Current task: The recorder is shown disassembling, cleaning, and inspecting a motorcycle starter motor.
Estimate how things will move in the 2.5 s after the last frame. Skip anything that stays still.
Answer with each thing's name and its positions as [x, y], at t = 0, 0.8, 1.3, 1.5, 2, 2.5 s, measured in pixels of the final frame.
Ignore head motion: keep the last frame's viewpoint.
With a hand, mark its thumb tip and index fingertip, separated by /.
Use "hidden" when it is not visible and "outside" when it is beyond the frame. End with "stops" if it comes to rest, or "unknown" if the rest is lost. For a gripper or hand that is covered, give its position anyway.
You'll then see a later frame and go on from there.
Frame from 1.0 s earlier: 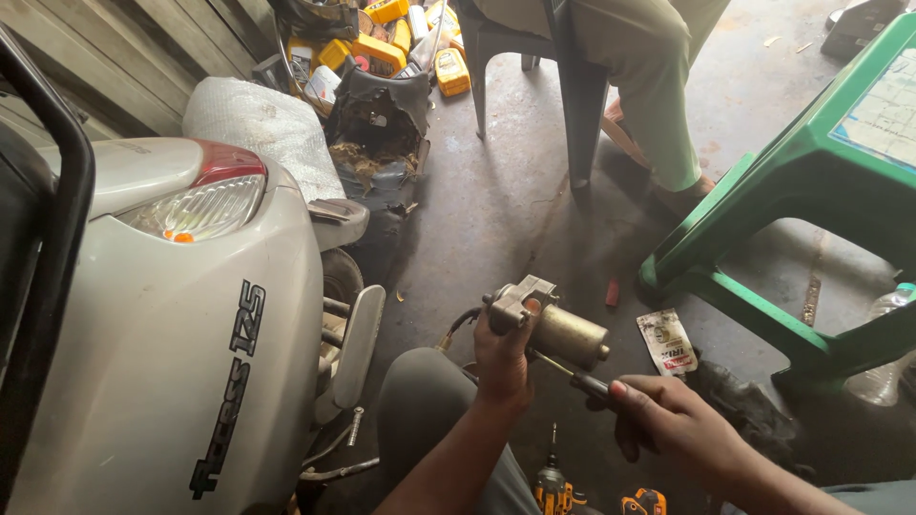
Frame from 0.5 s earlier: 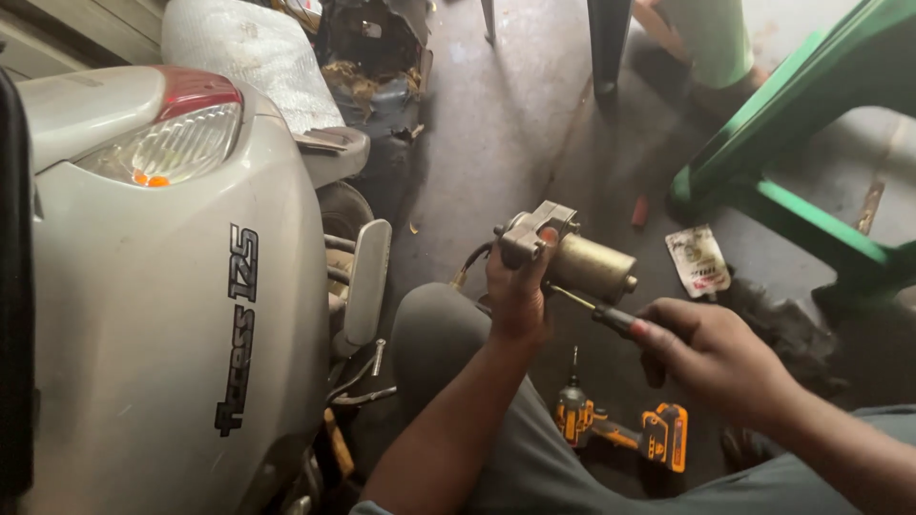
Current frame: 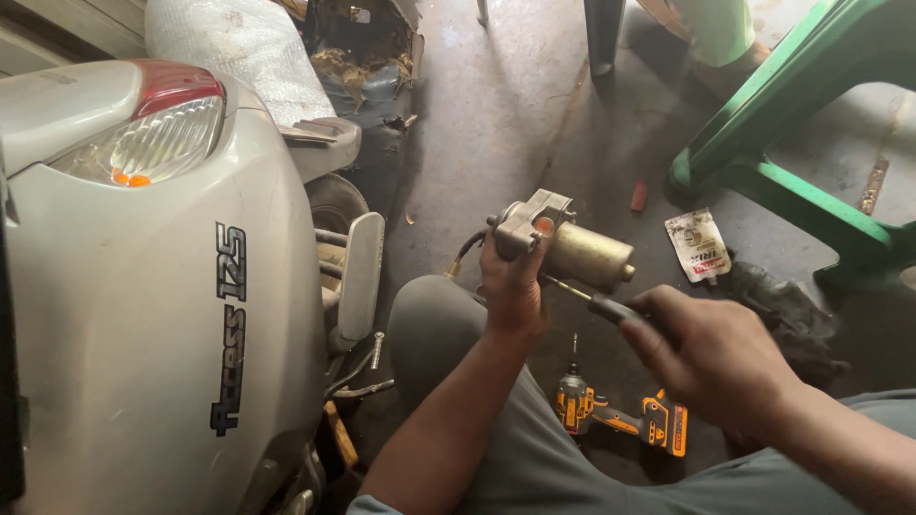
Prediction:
left hand: [540, 228]/[532, 211] [544, 229]/[535, 216] [558, 228]/[548, 216] [561, 227]/[546, 216] [570, 227]/[553, 219] [569, 229]/[554, 222]
right hand: [621, 332]/[641, 306] [618, 345]/[622, 307] [624, 338]/[633, 305] [643, 326]/[655, 303] [643, 325]/[651, 298] [636, 329]/[638, 288]

